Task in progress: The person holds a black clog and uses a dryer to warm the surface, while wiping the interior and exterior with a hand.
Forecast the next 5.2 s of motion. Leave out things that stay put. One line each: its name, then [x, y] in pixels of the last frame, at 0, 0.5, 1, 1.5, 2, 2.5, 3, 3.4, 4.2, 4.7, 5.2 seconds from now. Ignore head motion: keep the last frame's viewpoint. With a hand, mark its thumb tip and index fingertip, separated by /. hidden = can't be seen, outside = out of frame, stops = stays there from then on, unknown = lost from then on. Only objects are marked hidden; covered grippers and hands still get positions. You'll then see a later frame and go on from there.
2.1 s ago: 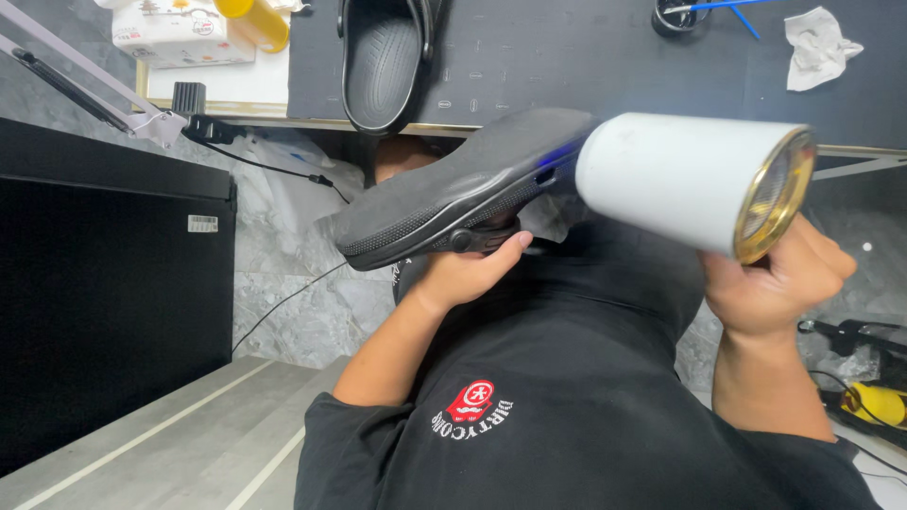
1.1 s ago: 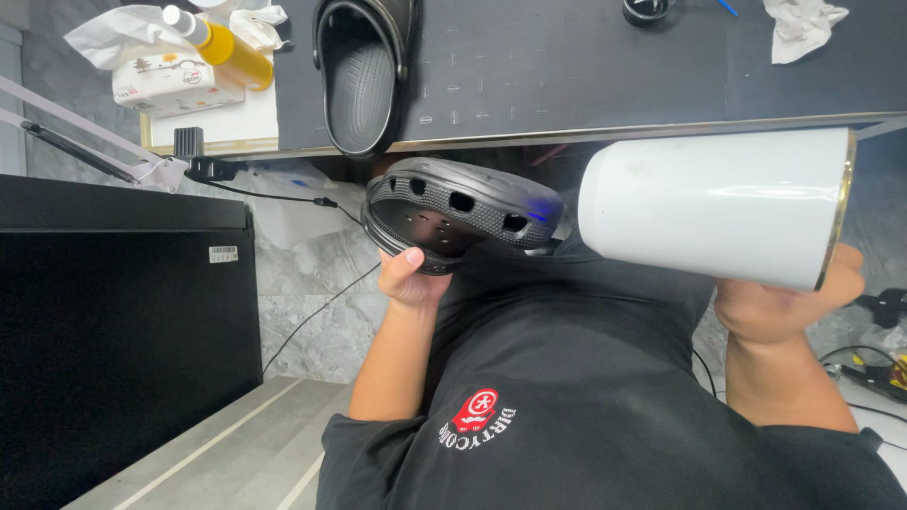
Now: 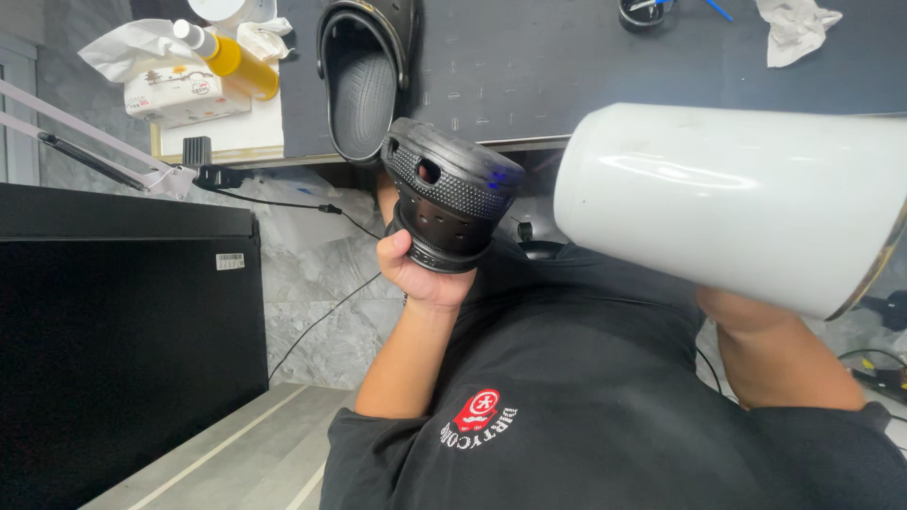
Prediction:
black clog: [451, 191] [463, 179] [486, 161] [461, 149] [423, 145] [433, 149] [445, 144] [449, 120] [498, 142] [494, 173] [489, 189]
white hair dryer with gold rim: [730, 210] [683, 126] [782, 109] [685, 168] [617, 256] [625, 247] [596, 276] [605, 270] [755, 101] [767, 115] [730, 151]
left hand: [400, 234]/[424, 172] [419, 237]/[437, 176] [431, 202]/[443, 186] [416, 197]/[438, 155] [370, 176]/[391, 144] [358, 157]/[383, 121] [363, 154]/[402, 112] [406, 170]/[429, 130] [443, 221]/[463, 166] [452, 236]/[463, 181] [456, 246]/[459, 186]
right hand: [681, 215]/[708, 172] [701, 174]/[739, 155] [758, 176]/[770, 158] [692, 201]/[725, 175] [638, 251]/[674, 225] [649, 238]/[674, 215] [620, 269]/[635, 241] [647, 237]/[667, 226] [729, 153]/[738, 141] [739, 180]/[748, 168] [727, 182]/[744, 170]

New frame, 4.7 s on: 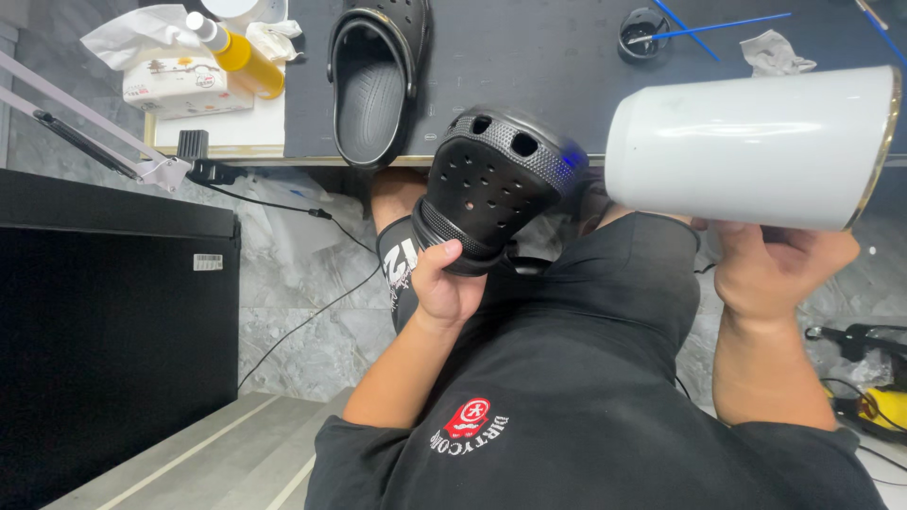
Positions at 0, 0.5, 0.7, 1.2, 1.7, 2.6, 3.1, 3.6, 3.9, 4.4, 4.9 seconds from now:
black clog: [496, 187] [490, 201] [491, 185] [511, 182] [515, 187] [514, 197] [509, 199] [509, 198] [507, 198] [492, 198] [490, 200]
white hair dryer with gold rim: [751, 149] [718, 179] [748, 148] [729, 151] [733, 152] [738, 151] [736, 157] [735, 159] [739, 157] [723, 163] [716, 159]
left hand: [453, 244]/[466, 193] [456, 254]/[461, 197] [439, 251]/[464, 199] [453, 278]/[482, 212] [456, 284]/[488, 215] [452, 280]/[488, 211] [448, 281]/[484, 209] [445, 277]/[482, 207] [449, 278]/[480, 211] [440, 282]/[464, 209] [440, 281]/[466, 213]
right hand: [726, 206]/[733, 196] [715, 207]/[730, 197] [724, 209]/[738, 201] [728, 208]/[738, 184] [731, 207]/[740, 186] [714, 195]/[712, 192] [710, 209]/[728, 198] [703, 211]/[725, 201] [711, 210]/[740, 187] [725, 198]/[747, 188] [711, 201]/[743, 187]

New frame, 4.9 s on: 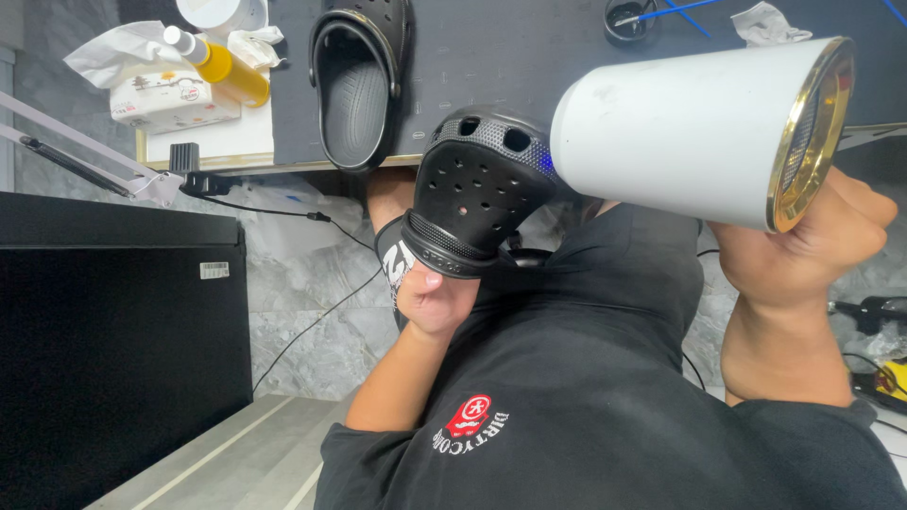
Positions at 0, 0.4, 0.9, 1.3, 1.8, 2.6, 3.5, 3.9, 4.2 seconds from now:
white hair dryer with gold rim: [701, 135] [697, 136] [710, 144] [725, 130] [684, 145] [701, 134] [694, 126] [669, 108] [654, 111]
left hand: [432, 277]/[455, 206] [437, 281]/[452, 207] [414, 274]/[444, 197] [410, 271]/[447, 200] [408, 260]/[453, 201] [413, 263]/[458, 206] [408, 249]/[467, 193] stops
right hand: [699, 179]/[732, 161] [700, 181]/[731, 165] [705, 195]/[728, 179] [707, 185]/[733, 167] [699, 191]/[723, 191] [729, 174]/[751, 184] [713, 167]/[750, 165] [682, 149]/[725, 128] [695, 142]/[714, 135]

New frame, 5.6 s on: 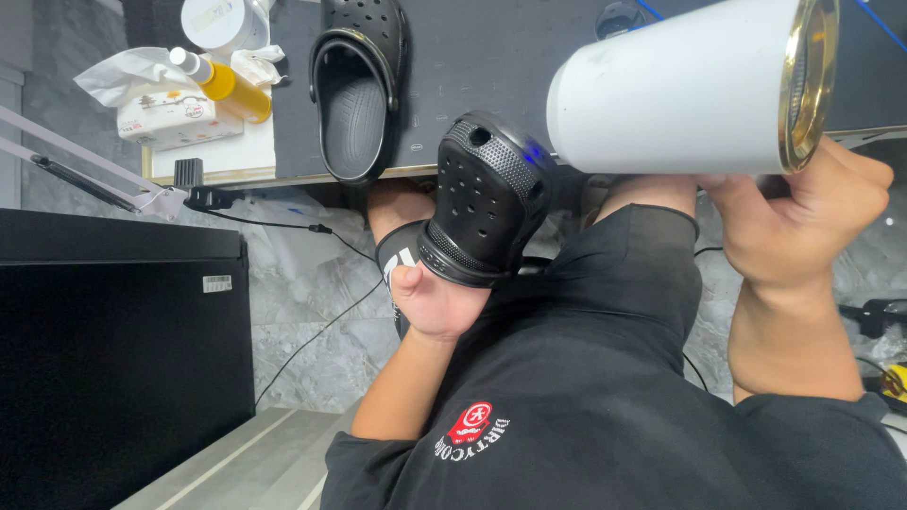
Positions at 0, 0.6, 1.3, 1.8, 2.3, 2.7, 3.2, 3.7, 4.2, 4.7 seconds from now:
black clog: [486, 198] [481, 198] [480, 200] [481, 200] [483, 205] [481, 209] [481, 219] [486, 223] [480, 224] [479, 219]
white hair dryer with gold rim: [694, 93] [660, 136] [661, 135] [662, 136] [728, 115] [690, 223] [650, 325] [677, 335] [664, 321] [683, 294]
left hand: [411, 272]/[465, 207] [413, 272]/[467, 204] [413, 273]/[468, 205] [413, 272]/[466, 207] [410, 267]/[465, 208] [410, 271]/[466, 211] [411, 266]/[464, 222] [414, 280]/[458, 218] [415, 283]/[454, 213] [422, 276]/[447, 219]
right hand: [696, 157]/[718, 142] [670, 182]/[703, 165] [670, 182]/[707, 168] [693, 171]/[720, 171] [720, 157]/[747, 146] [719, 192]/[746, 176] [702, 288]/[711, 261] [732, 309]/[734, 272] [709, 311]/[724, 249] [719, 239]/[741, 222]

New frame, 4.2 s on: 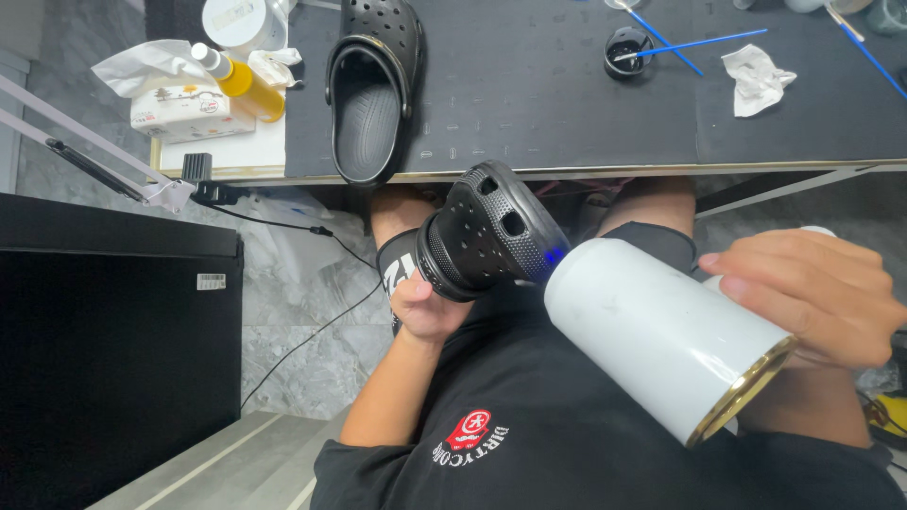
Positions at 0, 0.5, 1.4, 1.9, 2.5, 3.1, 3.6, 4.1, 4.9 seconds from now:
black clog: [489, 232] [487, 228] [483, 215] [485, 221] [479, 239] [476, 206] [475, 220] [472, 210] [411, 164]
white hair dryer with gold rim: [669, 337] [689, 312] [680, 174] [573, 109] [540, 140] [585, 80] [546, 111] [545, 109] [617, 201]
left hand: [422, 287]/[464, 220] [428, 280]/[455, 226] [422, 261]/[459, 211] [419, 241]/[469, 202] [415, 242]/[467, 201] [412, 241]/[459, 206] [413, 244]/[462, 209] [411, 235]/[463, 191] [369, 226]/[402, 167]
right hand: [713, 330]/[731, 270] [725, 260]/[747, 245] [708, 226]/[720, 159] [669, 148]/[649, 69] [644, 147]/[610, 69] [654, 140]/[631, 71] [636, 140]/[610, 55] [619, 138]/[604, 65] [643, 185]/[675, 151]

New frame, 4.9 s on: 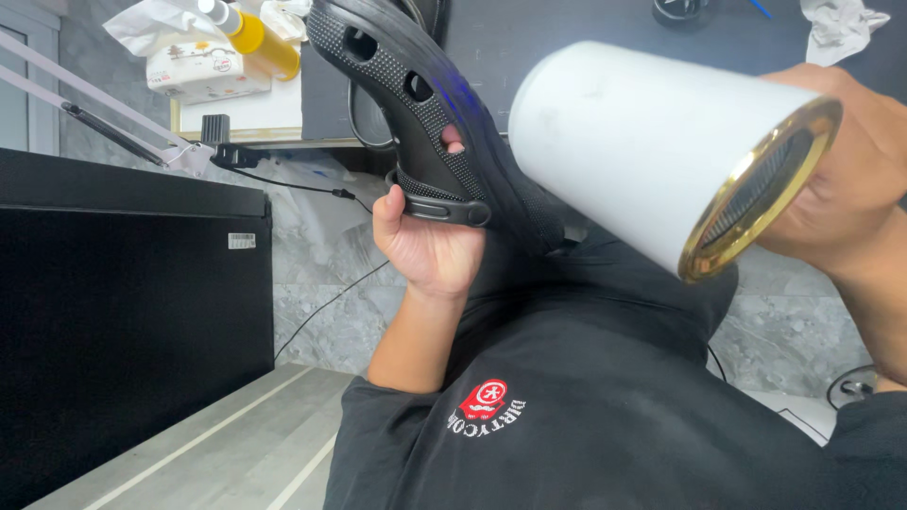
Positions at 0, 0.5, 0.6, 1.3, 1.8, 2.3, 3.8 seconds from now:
black clog: [437, 125] [423, 120] [420, 117] [450, 106] [527, 94] [472, 137] [584, 60]
white hair dryer with gold rim: [673, 159] [599, 264] [599, 280] [654, 255] [844, 150] [819, 35] [774, 59]
left hand: [391, 191]/[427, 127] [373, 178]/[410, 114] [365, 175]/[400, 110] [377, 169]/[423, 88] [456, 138]/[498, 80] [406, 176]/[447, 136] [488, 81]/[562, 66]
right hand: [695, 147]/[737, 106] [650, 255]/[663, 202] [660, 257]/[657, 226] [690, 237]/[724, 214] [805, 213]/[820, 196] [799, 106]/[852, 94] [555, 189]/[575, 137]

